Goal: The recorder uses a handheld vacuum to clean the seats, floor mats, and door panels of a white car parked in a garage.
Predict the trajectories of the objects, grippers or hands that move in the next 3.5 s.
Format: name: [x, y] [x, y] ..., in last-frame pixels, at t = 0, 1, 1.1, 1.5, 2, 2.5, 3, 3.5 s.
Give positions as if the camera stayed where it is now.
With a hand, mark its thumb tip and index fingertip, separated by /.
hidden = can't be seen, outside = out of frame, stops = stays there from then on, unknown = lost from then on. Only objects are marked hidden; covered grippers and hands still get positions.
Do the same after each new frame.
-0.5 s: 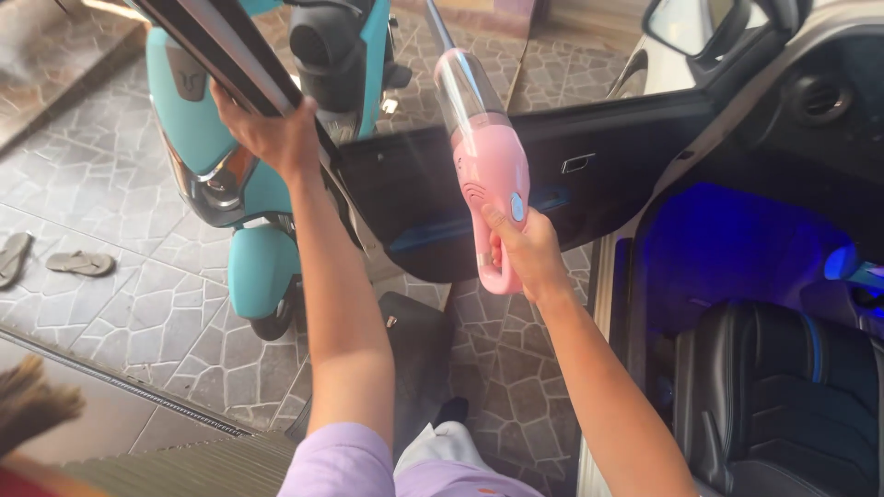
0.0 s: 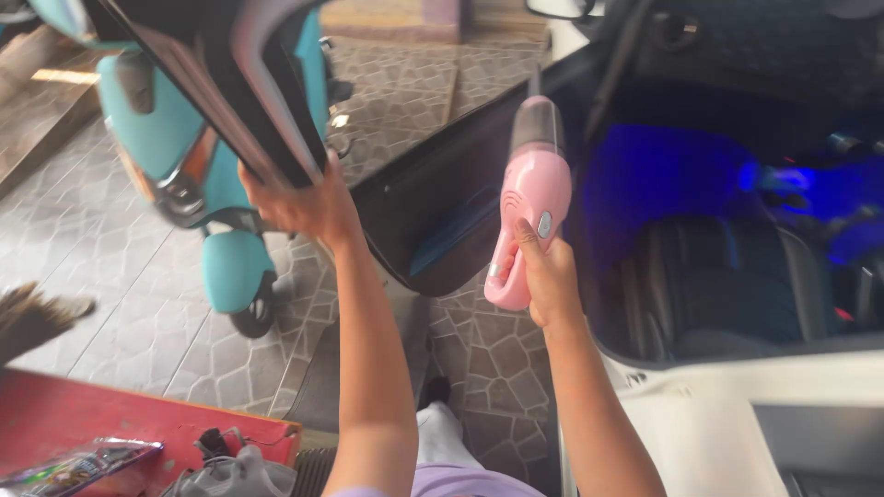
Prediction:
pink handheld vacuum: [536, 186] outside outside outside [862, 357] [617, 243] [544, 163] [533, 103]
white car door: [439, 166] [683, 252] [695, 251] [725, 283] [700, 219] [677, 292] stops
left hand: [334, 160]/[238, 168] [704, 332]/[681, 317] [714, 335]/[692, 319] [796, 386]/[776, 337] [696, 267]/[734, 271] [598, 161]/[619, 172] [535, 109]/[546, 127] [516, 81]/[523, 95]
right hand: [521, 222]/[514, 241] outside outside outside [785, 488]/[791, 462] [612, 313]/[612, 310] [549, 209]/[549, 209] [539, 113]/[537, 118]

